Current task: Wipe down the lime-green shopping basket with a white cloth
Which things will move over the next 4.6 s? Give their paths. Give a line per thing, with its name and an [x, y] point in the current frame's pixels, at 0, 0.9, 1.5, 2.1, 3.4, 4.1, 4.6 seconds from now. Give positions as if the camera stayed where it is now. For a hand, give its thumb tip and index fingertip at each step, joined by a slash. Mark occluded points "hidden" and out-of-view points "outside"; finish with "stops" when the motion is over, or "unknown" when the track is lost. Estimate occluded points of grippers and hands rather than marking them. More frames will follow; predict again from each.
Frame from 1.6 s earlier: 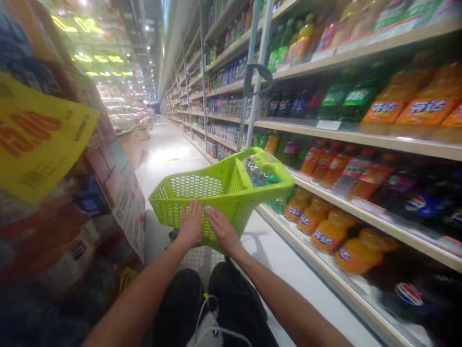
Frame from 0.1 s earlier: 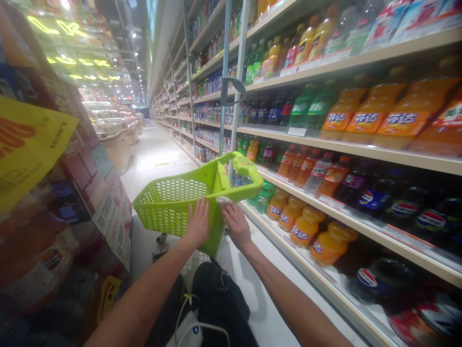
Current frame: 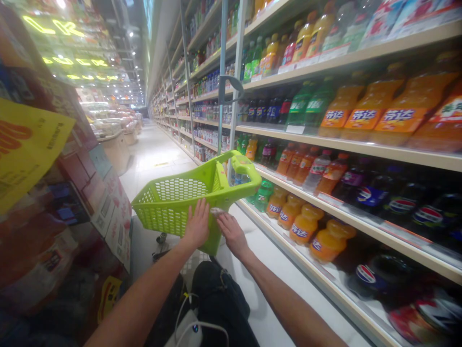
lime-green shopping basket cart: [193, 200] [193, 199] [193, 203] [190, 207] [192, 207] [193, 209] [194, 212]
small white cloth: [217, 212] [224, 186] [246, 181] [212, 192] [205, 193] [185, 209] [169, 219]
left hand: [204, 225]/[208, 205] [196, 218]/[196, 196] [204, 224]/[201, 200] [182, 233]/[181, 209] [154, 243]/[151, 220] [156, 242]/[152, 221] [158, 227]/[157, 209]
right hand: [224, 228]/[215, 222] [231, 204]/[222, 192] [249, 188]/[243, 175] [217, 198]/[210, 189] [207, 205]/[202, 195] [188, 212]/[182, 205] [172, 222]/[166, 209]

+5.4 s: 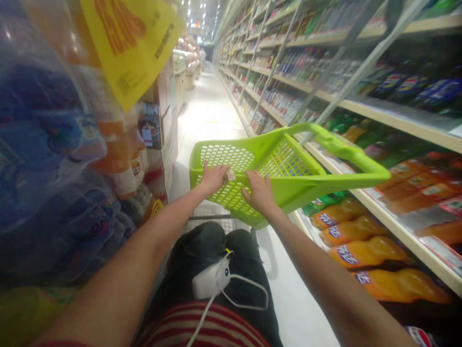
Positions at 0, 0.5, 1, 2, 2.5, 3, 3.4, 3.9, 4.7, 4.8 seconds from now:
small white cloth: [230, 174] [232, 174] [215, 166] [227, 169] [211, 164] [209, 164] [222, 167] [228, 168] [231, 177] hidden
left hand: [223, 175]/[229, 167] [230, 178]/[232, 164] [213, 170]/[216, 163] [222, 172]/[227, 163] [208, 169]/[210, 159] [207, 168]/[210, 158] [216, 172]/[221, 162] [224, 173]/[230, 163] [230, 182]/[227, 166] [228, 183]/[225, 166]
right hand: [243, 186]/[245, 170] [236, 185]/[235, 170] [246, 185]/[244, 170] [253, 186]/[255, 170] [253, 186]/[254, 170] [254, 186]/[253, 170] [254, 187]/[254, 170] [257, 188]/[255, 171] [233, 179]/[234, 167] [231, 178]/[232, 168]

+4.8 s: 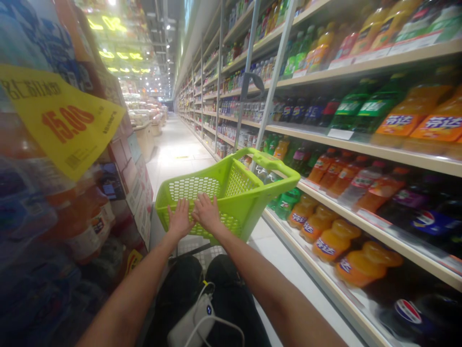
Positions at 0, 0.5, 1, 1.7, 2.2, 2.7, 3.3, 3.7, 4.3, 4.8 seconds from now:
lime-green shopping basket cart: [219, 198] [218, 199] [218, 195] [215, 186] [214, 187] [213, 188] [211, 188] [210, 185] [207, 181] [205, 181]
left hand: [194, 216]/[188, 201] [191, 219]/[188, 201] [179, 214]/[177, 199] [191, 216]/[191, 201] [189, 217]/[189, 205] [198, 213]/[197, 209] [189, 215]/[192, 202] [189, 214]/[191, 201] [188, 213]/[190, 200] [186, 213]/[187, 197]
right hand: [194, 211]/[194, 202] [233, 199]/[227, 191] [227, 196]/[220, 187] [214, 198]/[205, 188] [209, 203]/[201, 194] [223, 201]/[215, 193] [226, 209]/[219, 198] [224, 210]/[218, 199] [215, 210]/[210, 198] [195, 209]/[189, 199]

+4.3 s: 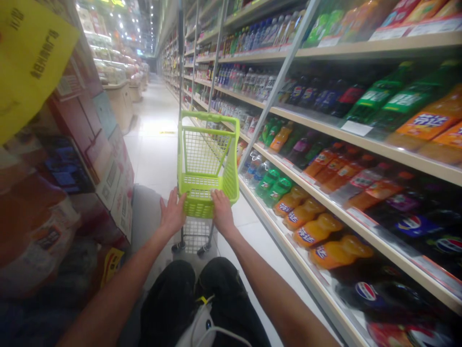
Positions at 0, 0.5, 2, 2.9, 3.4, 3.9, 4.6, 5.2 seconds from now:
small white cloth: hidden hidden hidden [185, 214] [197, 212] [205, 207] [218, 216] [221, 216]
left hand: [181, 210]/[184, 194] [179, 210]/[181, 190] [184, 221]/[191, 201] [170, 238]/[173, 215] [181, 234]/[187, 214] [189, 229]/[195, 209] [206, 231]/[215, 215] [206, 230]/[216, 214]
right hand: [215, 207]/[209, 192] [191, 206]/[184, 193] [232, 203]/[226, 192] [191, 225]/[183, 219] [198, 226]/[191, 219] [207, 221]/[199, 215] [221, 226]/[213, 220] [224, 226]/[215, 219]

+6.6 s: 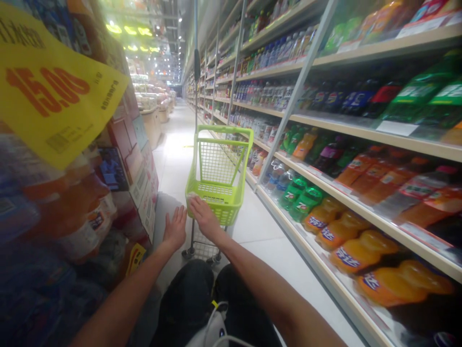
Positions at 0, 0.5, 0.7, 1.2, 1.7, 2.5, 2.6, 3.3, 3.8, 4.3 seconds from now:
lime-green shopping basket cart: [217, 181] [218, 181] [218, 182] [218, 181] [219, 181] [229, 185] [231, 186] [235, 189] [230, 191] [231, 196]
small white cloth: [191, 199] [187, 202] [187, 198] [190, 208] [204, 195] [237, 207] hidden hidden hidden hidden
left hand: [180, 230]/[187, 210] [177, 231]/[182, 211] [176, 227]/[181, 208] [178, 227]/[183, 207] [190, 213]/[196, 197] [215, 222]/[220, 209] [215, 222]/[220, 209] [231, 235]/[234, 216] [231, 225]/[232, 212] [245, 226]/[243, 220]
right hand: [196, 215]/[187, 208] [192, 219]/[185, 212] [189, 213]/[182, 207] [195, 219]/[187, 213] [205, 208]/[197, 199] [246, 219]/[234, 205] [251, 220]/[240, 205] [272, 218]/[264, 203] [264, 232]/[250, 213] [264, 228]/[251, 213]

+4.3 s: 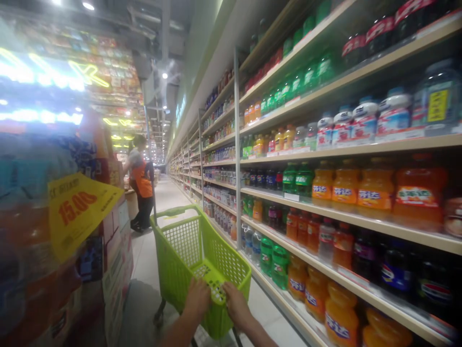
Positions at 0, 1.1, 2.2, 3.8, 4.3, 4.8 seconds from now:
lime-green shopping basket cart: [199, 268] [209, 275] [210, 281] [202, 278] [195, 277] [195, 277]
left hand: [212, 299]/[212, 293] [188, 281]/[196, 263] [172, 279]/[180, 261] [164, 284]/[174, 263] [160, 287]/[171, 265] [157, 288]/[170, 265]
right hand: [229, 298]/[217, 284] [264, 300]/[256, 280] [218, 287]/[209, 268] [190, 268]/[187, 251] [193, 273]/[188, 256] [186, 270]/[182, 255]

